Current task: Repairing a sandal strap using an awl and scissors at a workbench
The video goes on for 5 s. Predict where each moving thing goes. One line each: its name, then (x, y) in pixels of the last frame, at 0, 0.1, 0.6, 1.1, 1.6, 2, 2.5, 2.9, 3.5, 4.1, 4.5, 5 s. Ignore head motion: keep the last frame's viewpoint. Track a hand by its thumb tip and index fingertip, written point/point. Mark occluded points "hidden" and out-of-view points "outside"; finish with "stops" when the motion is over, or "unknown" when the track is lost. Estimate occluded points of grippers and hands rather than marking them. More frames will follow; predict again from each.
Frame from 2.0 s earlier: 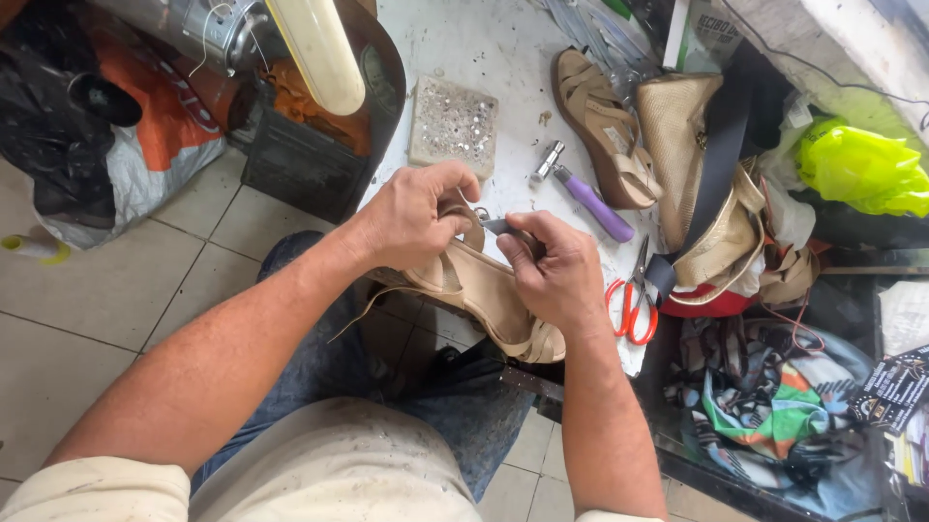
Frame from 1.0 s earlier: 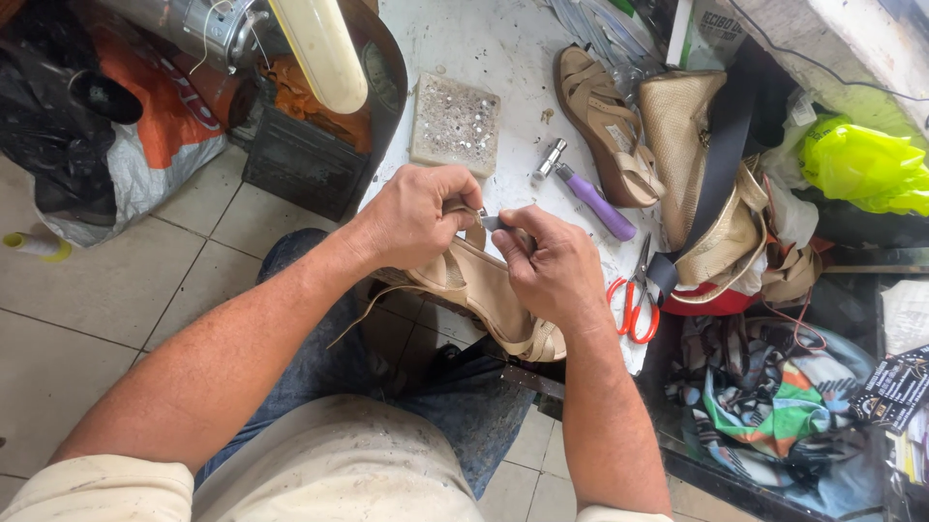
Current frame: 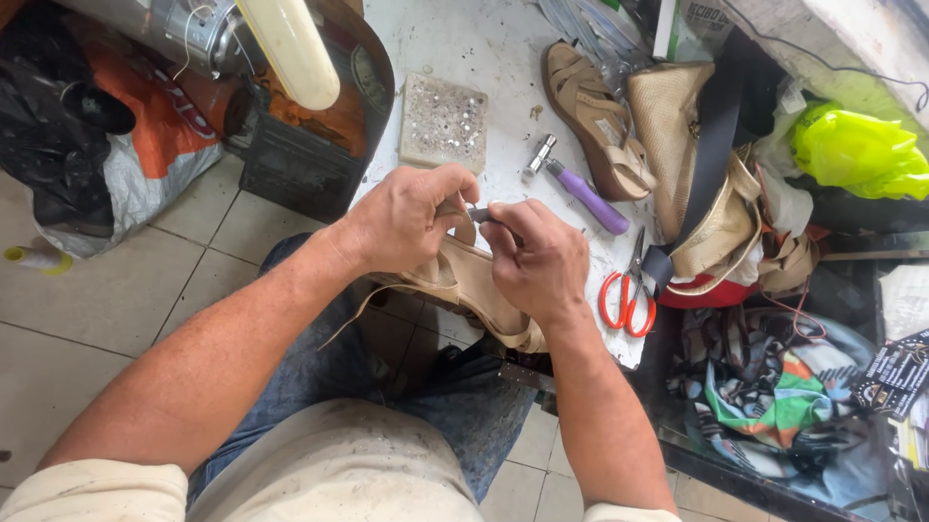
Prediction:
wooden-handled cobbler's knife: (508, 231) (512, 231) (503, 232) (511, 232) (507, 232) (508, 230) (513, 232) (552, 218) (514, 229) (513, 220) (520, 227) (516, 219)
left hand: (461, 223)/(471, 203) (460, 220)/(468, 202) (456, 221)/(468, 198) (459, 217)/(455, 183) (462, 220)/(463, 188) (456, 218)/(471, 192) (460, 213)/(468, 174) (462, 213)/(465, 174) (458, 212)/(464, 174) (459, 214)/(466, 180) stops
right hand: (489, 219)/(488, 215) (483, 223)/(483, 211) (480, 224)/(485, 215) (492, 227)/(500, 210) (485, 224)/(489, 211) (484, 221)/(485, 207) (493, 222)/(502, 207) (524, 200)/(537, 190) (488, 220)/(499, 209) (487, 216)/(495, 204) (495, 218)/(502, 215) (512, 233)/(504, 201)

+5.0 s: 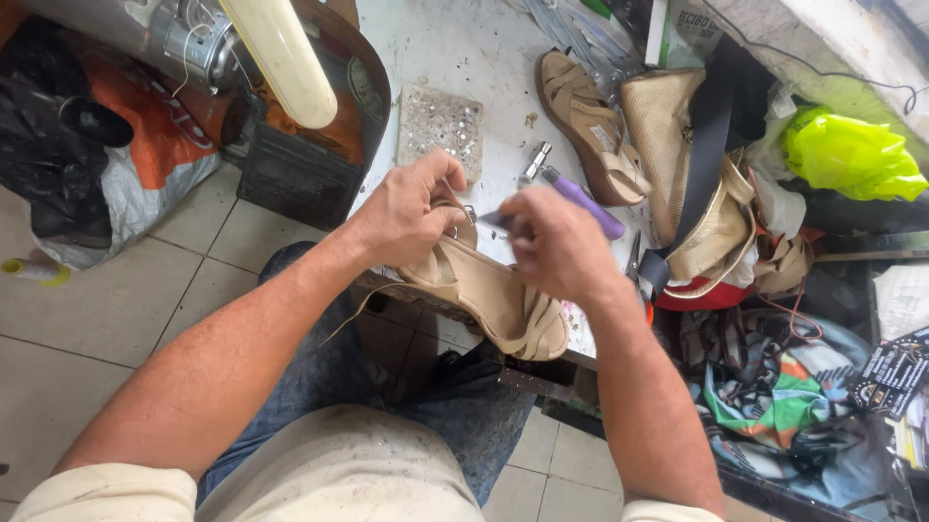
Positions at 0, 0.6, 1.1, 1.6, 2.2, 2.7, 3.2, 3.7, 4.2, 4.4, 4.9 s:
beige wedge sandal with gold straps: (480, 289) (483, 287) (482, 289) (449, 281) (457, 284) (470, 292) (469, 295) (464, 290) (450, 277) (451, 259) (478, 281)
wooden-handled cobbler's knife: (512, 226) (578, 263) (525, 247) (469, 300) (503, 305) (520, 256) (508, 248) (522, 292) (470, 285) (527, 344) (595, 230)
small metal buckle: (469, 213) (475, 217) (466, 223) (465, 243) (461, 241) (458, 239) (460, 240) (463, 246) (462, 235) (483, 231) (532, 223)
left hand: (461, 217)/(465, 192) (453, 221)/(469, 228) (454, 222)/(467, 229) (448, 220)/(455, 226) (463, 229)/(453, 239) (456, 244)/(462, 248) (451, 247)/(453, 249) (456, 233)/(459, 242) (449, 222)/(449, 199) (435, 200)/(431, 185) (450, 204)/(437, 184)
right hand: (508, 240)/(499, 209) (612, 260)/(578, 199) (467, 227)/(496, 203) (454, 258)/(475, 249) (474, 249)/(503, 251) (461, 229)/(487, 213) (465, 222)/(483, 217) (468, 240)/(506, 246) (467, 234)/(486, 249) (475, 270)/(507, 284) (525, 202)/(567, 203)

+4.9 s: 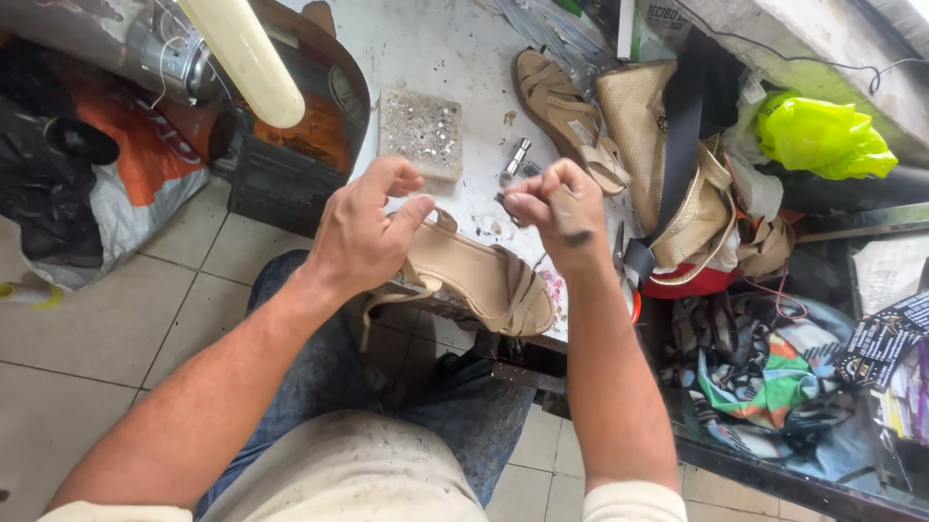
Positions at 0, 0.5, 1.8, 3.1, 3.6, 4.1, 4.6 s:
wooden-handled cobbler's knife: (568, 215) (580, 164) (583, 226) (626, 232) stops
red-handled scissors: (626, 276) (626, 276) (626, 276) (626, 276) (625, 281) (636, 321) (587, 326)
small metal buckle: (514, 216) (503, 189) (503, 189) (512, 244) (501, 222) (489, 201) (538, 215)
small dark strap scrap: (501, 199) (496, 174) (496, 174) (497, 231) (497, 221) (498, 210) (553, 225)
left hand: (429, 199)/(416, 181) (381, 223)/(378, 201) (466, 185)/(485, 180) (499, 233)/(504, 240) (484, 218)/(490, 212) (487, 208)/(503, 192) (529, 219)/(540, 204)
right hand: (505, 195)/(545, 194) (516, 145)/(534, 124) (561, 252)/(587, 243) (524, 262)/(533, 239) (606, 311)/(616, 301) (616, 352)/(630, 334) (536, 394)/(533, 306)

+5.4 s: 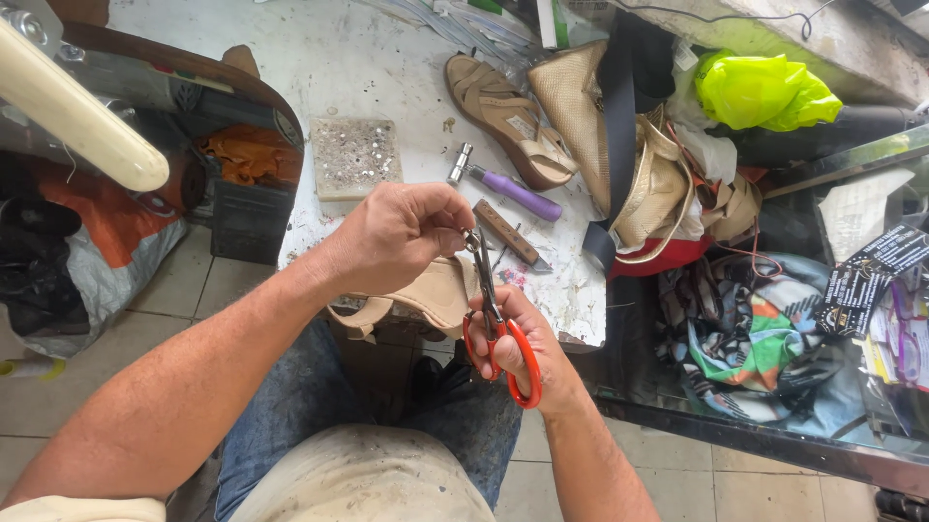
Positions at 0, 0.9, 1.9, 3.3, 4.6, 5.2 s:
red-handled scissors: (492, 319) (486, 317) (562, 282) (566, 303) stops
small metal buckle: (470, 239) (469, 240) (436, 226) hidden (307, 252) (416, 334)
small dark strap scrap: (478, 241) hidden (446, 274) stops
left hand: (459, 239)/(469, 232) (457, 238)/(453, 231) (417, 230)/(442, 208) (351, 179)/(369, 180) (310, 247)/(292, 249) (398, 343)/(415, 352)
right hand: (503, 347)/(471, 304) (486, 322)/(467, 307) (538, 277)/(559, 248) (555, 228)/(552, 223) (432, 313)/(442, 279) (415, 357)/(419, 333)

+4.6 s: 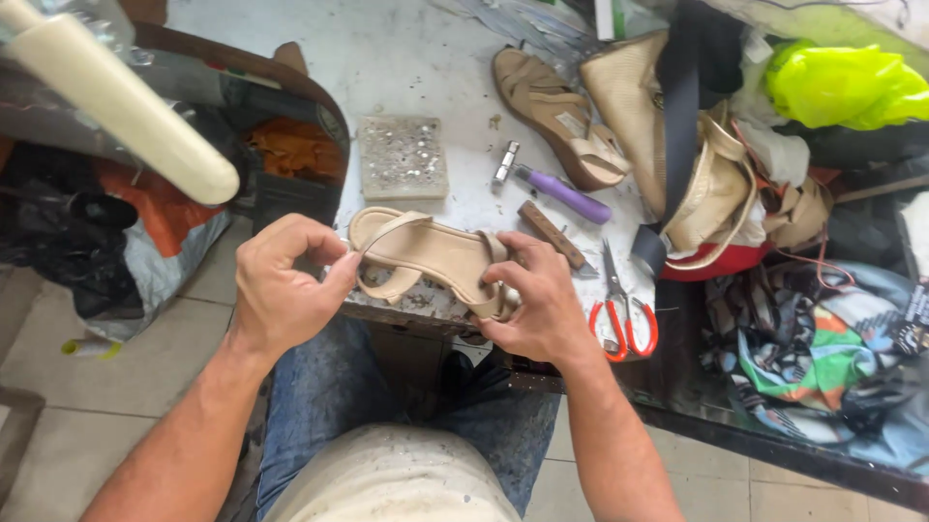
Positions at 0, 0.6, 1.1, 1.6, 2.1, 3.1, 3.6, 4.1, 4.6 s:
small metal buckle: (356, 255) (460, 346) (454, 363) (448, 379) (450, 340) (475, 315) (502, 339) (500, 336) (503, 348)
short beige leather strip: hidden hidden hidden hidden hidden (576, 273) (511, 370) (515, 357) (511, 365)
left hand: (358, 250)/(341, 252) (446, 351)/(463, 361) (472, 369)/(475, 370) (434, 374)/(435, 382) (440, 341)/(442, 345) (460, 316)/(466, 291) (499, 344)/(509, 332) (490, 343)/(499, 329) (498, 354)/(508, 339)
right hand: (475, 317)/(487, 284) (461, 365)/(468, 342) (488, 372)/(486, 376) (604, 189)/(594, 169) (581, 179)/(574, 178) (581, 292)/(575, 276) (509, 340)/(513, 329) (518, 353)/(519, 334) (513, 367)/(514, 336)

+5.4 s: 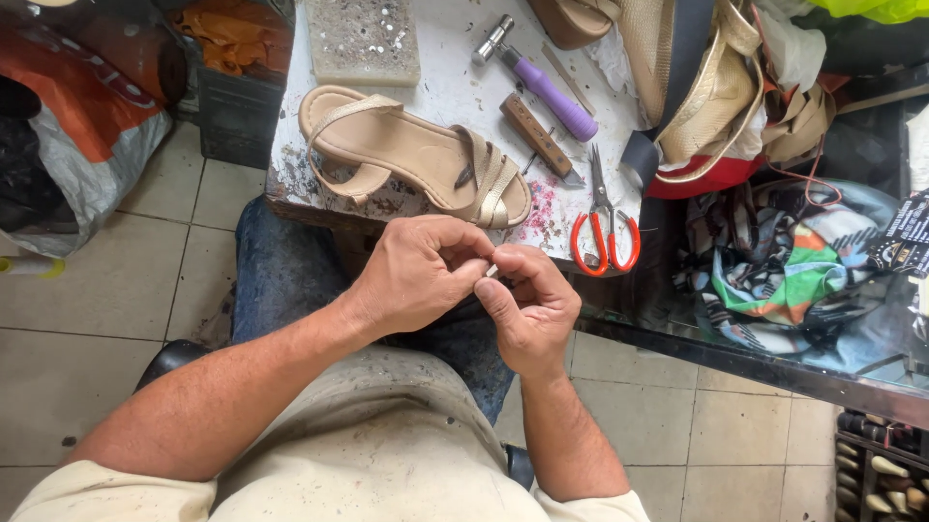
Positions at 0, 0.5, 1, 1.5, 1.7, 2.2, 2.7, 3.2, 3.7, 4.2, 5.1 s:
short beige leather strip: (492, 270) (484, 281) (511, 256) (492, 245) (495, 254) (495, 259) (494, 260) (489, 259) (477, 280) (469, 284) (469, 272)
left hand: (478, 263)/(492, 254) (479, 268)/(488, 256) (482, 260)/(494, 245) (477, 252)/(499, 251) (486, 255)/(498, 251) (481, 247)/(484, 247) (481, 249)/(480, 244) (477, 242)/(478, 243) (480, 259)/(487, 259) stops
right hand: (486, 282)/(499, 259) (471, 282)/(491, 262) (510, 258)/(517, 248) (508, 257)/(525, 260) (509, 259)/(526, 260) (509, 264)/(525, 264) (510, 266)/(531, 269) (485, 264)/(516, 268) (490, 262)/(498, 266) (479, 270)/(513, 263) (482, 262)/(497, 267)

